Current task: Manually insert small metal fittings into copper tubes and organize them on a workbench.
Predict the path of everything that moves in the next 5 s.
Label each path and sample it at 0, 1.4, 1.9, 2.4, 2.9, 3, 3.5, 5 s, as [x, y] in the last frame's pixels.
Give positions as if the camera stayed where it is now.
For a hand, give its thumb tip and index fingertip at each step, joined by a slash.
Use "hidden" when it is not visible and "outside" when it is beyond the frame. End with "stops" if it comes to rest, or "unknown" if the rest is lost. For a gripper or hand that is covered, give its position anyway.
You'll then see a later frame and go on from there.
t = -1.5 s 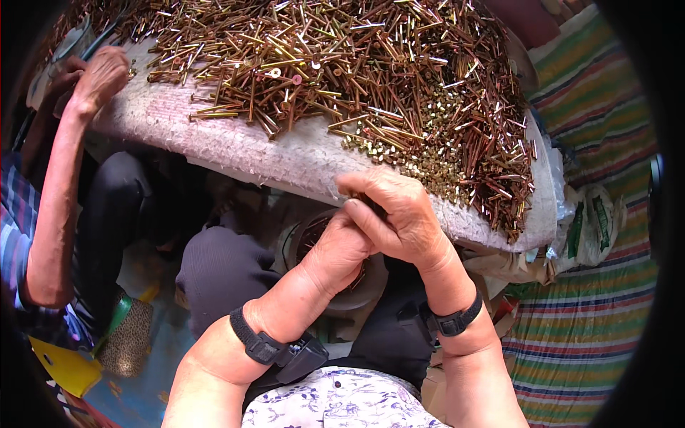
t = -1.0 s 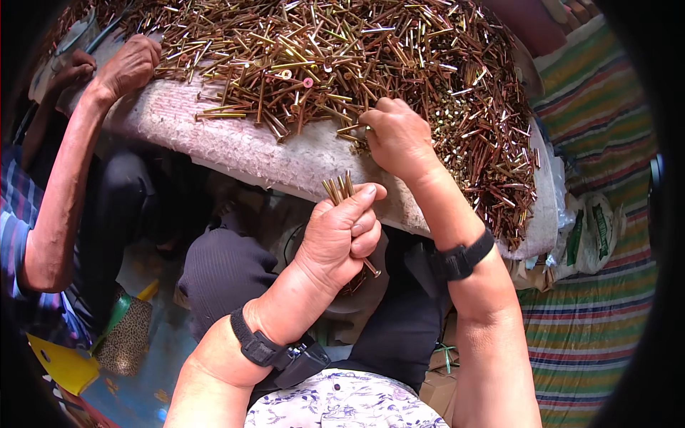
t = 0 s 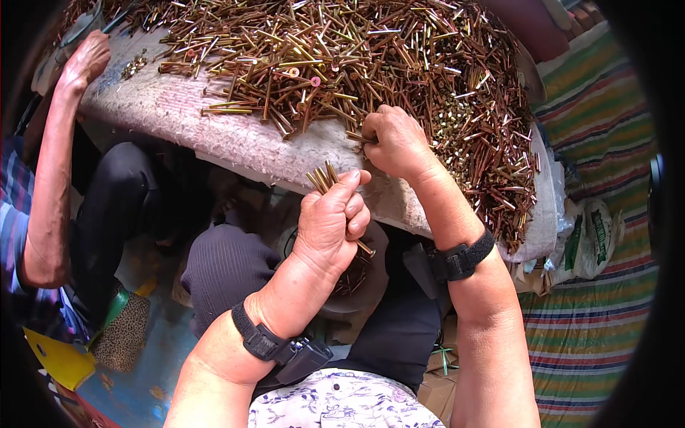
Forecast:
bundle of long brass screws: [332, 190] [332, 175] [324, 179] [351, 195] [351, 196] [350, 195] [351, 194] [349, 173]
left hand: [353, 171]/[364, 177] [330, 142]/[340, 164] [312, 145]/[332, 166] [362, 172]/[381, 184] [361, 176]/[370, 195] [362, 176]/[370, 195] [362, 177]/[371, 196] [369, 168]/[375, 160]
right hand: [373, 145]/[369, 133] [384, 200]/[400, 171] [419, 222]/[423, 217] [375, 187]/[391, 154] [407, 148]/[407, 130] [406, 147]/[407, 131] [407, 152]/[411, 141] [358, 141]/[369, 141]

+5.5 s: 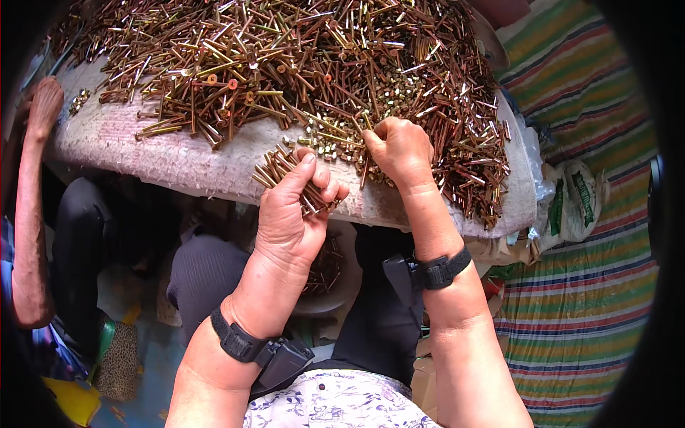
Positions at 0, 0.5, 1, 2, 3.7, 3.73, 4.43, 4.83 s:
small handful of brass screws: hidden [364, 140] [343, 134] [338, 131] hidden hidden hidden hidden
left hand: [307, 158]/[310, 154] [302, 158]/[304, 157] [304, 157]/[305, 157] [305, 160]/[308, 157] [313, 166]/[308, 164] [313, 166]/[308, 164] [319, 165]/[312, 158] [319, 168]/[313, 161]
right hand: [369, 133]/[381, 138] [370, 138]/[380, 136] [347, 143]/[357, 138] [348, 141]/[360, 137] [366, 91]/[368, 91] [361, 94]/[364, 93] [337, 93]/[355, 98] [319, 90]/[343, 88]

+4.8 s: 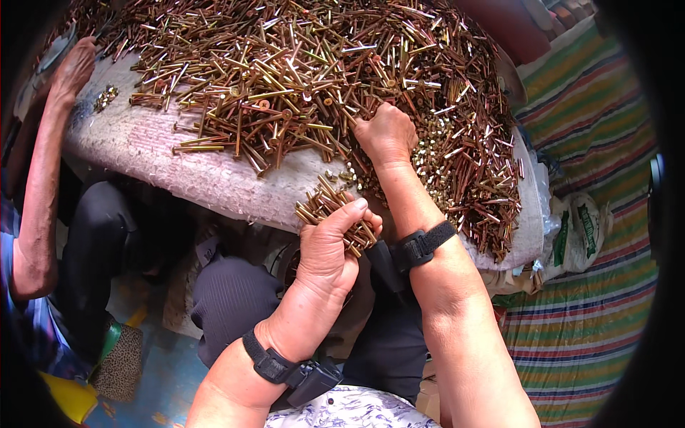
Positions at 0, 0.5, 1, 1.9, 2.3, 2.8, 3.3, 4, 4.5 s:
bundle of long brass screws: [335, 213] [336, 213] [335, 212] [371, 260] [382, 321] [376, 365] [364, 411] [368, 338] [359, 311]
handful of brass screws: [364, 116] [398, 124] [439, 169] [416, 250] hidden hidden hidden hidden hidden
left hand: [359, 204]/[353, 196] [360, 202]/[353, 195] [352, 203]/[345, 193] [388, 261]/[388, 240] [404, 330]/[404, 303] [393, 375]/[394, 352] [381, 419]/[386, 393] [389, 340]/[386, 318] [378, 312]/[376, 294]
right hand: [355, 121]/[377, 121] [386, 125]/[385, 129] [432, 145]/[430, 146] [402, 241]/[403, 232] [393, 296]/[391, 270] [395, 344]/[383, 323] [367, 409]/[361, 395] [392, 344]/[403, 340] [395, 306]/[394, 305]

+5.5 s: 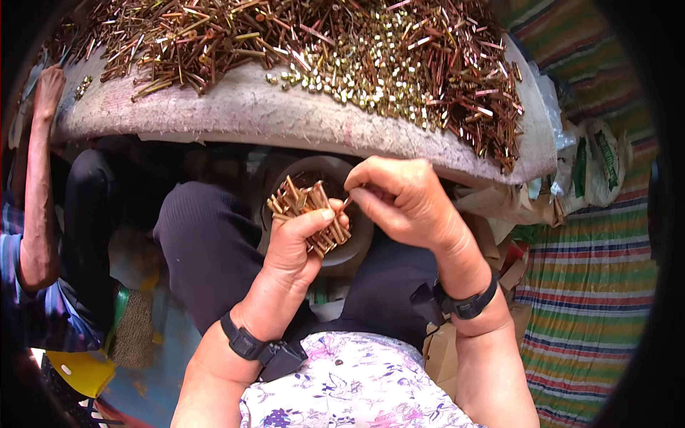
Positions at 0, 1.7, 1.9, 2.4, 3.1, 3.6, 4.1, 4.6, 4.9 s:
bundle of long brass screws: [308, 214] [291, 208] [279, 209] [248, 205] [298, 204] [301, 205] [298, 204] [303, 206] [303, 210]
long brass screw: [341, 210] [327, 195] [314, 193] [288, 171] [350, 183] [352, 189] [350, 193] [356, 201] [356, 205]
copper sleeve tube: [349, 200] [334, 186] [320, 181] [285, 175] [346, 187] [349, 191] [349, 193] [355, 201] [356, 205]
small brass nut: hidden hidden hidden hidden [370, 170] [373, 177] [371, 185] [376, 194] hidden
left hand: [328, 214]/[328, 197] [308, 205]/[305, 182] [297, 206]/[291, 182] [266, 201]/[255, 180] [320, 202]/[316, 184] [324, 204]/[323, 186] [324, 204]/[324, 185] [329, 209]/[332, 192] [330, 210]/[328, 194]
right hand: [359, 193]/[359, 186] [329, 185]/[340, 183] [311, 179]/[322, 178] [284, 80]/[287, 79] [378, 174]/[366, 164] [379, 179]/[368, 171] [384, 181]/[374, 178] [387, 195]/[381, 191] [378, 194]/[390, 193]

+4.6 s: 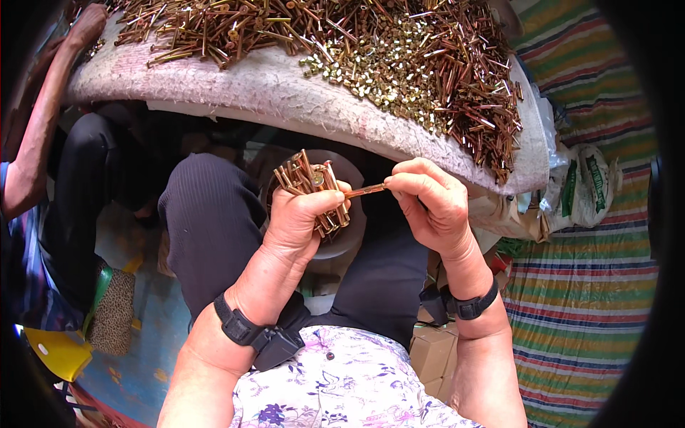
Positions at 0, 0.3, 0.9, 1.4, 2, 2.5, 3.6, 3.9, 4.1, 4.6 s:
bundle of long brass screws: [311, 192] [311, 195] [309, 195] [306, 194] [302, 196] [293, 192] [336, 208] [329, 204] [325, 201] [315, 197]
long brass screw: [366, 190] [365, 196] [362, 194] [358, 194] [353, 196] [356, 200] hidden hidden hidden hidden
long brass screw: hidden hidden hidden hidden hidden hidden [375, 205] [373, 192] [371, 192] [362, 183]
left hand: [338, 196]/[341, 181] [338, 198]/[337, 183] [336, 195]/[335, 178] [333, 195]/[331, 179] [328, 197]/[326, 176] [315, 185]/[311, 171] [359, 214]/[360, 201] [349, 205]/[346, 189] [342, 201]/[338, 181] [331, 195]/[326, 179]
right hand: [397, 188]/[394, 182] [387, 187]/[399, 187] [377, 186]/[401, 195] [374, 190]/[392, 197] [367, 186]/[393, 202] [378, 189]/[393, 206] [391, 188]/[392, 192] [395, 180]/[396, 181] [442, 148]/[448, 142] [461, 143]/[464, 139]

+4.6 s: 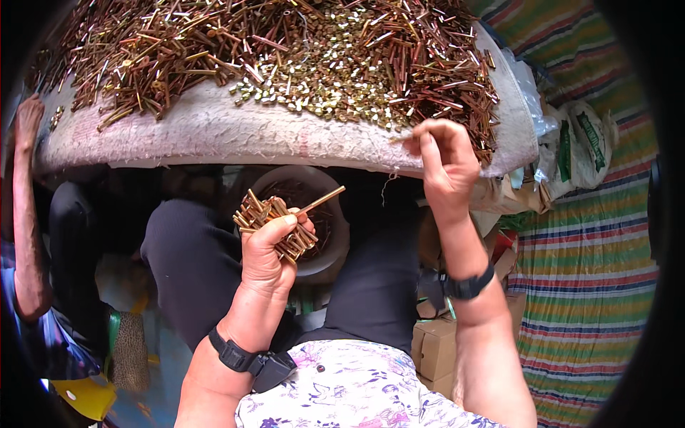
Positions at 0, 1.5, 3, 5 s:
bundle of long brass screws: [275, 224] [271, 224] [262, 232] [247, 236]
long brass screw: [321, 200] [318, 201] [316, 213] [305, 223]
copper sleeve tube: [404, 138] [311, 205] [312, 215] [305, 223]
left hand: [290, 219]/[284, 202] [287, 222]/[283, 204] [285, 230]/[278, 205] [264, 233]/[261, 212]
right hand: [424, 134]/[425, 129] [397, 123]/[399, 120] [343, 205]/[347, 202] [336, 201]/[352, 216]

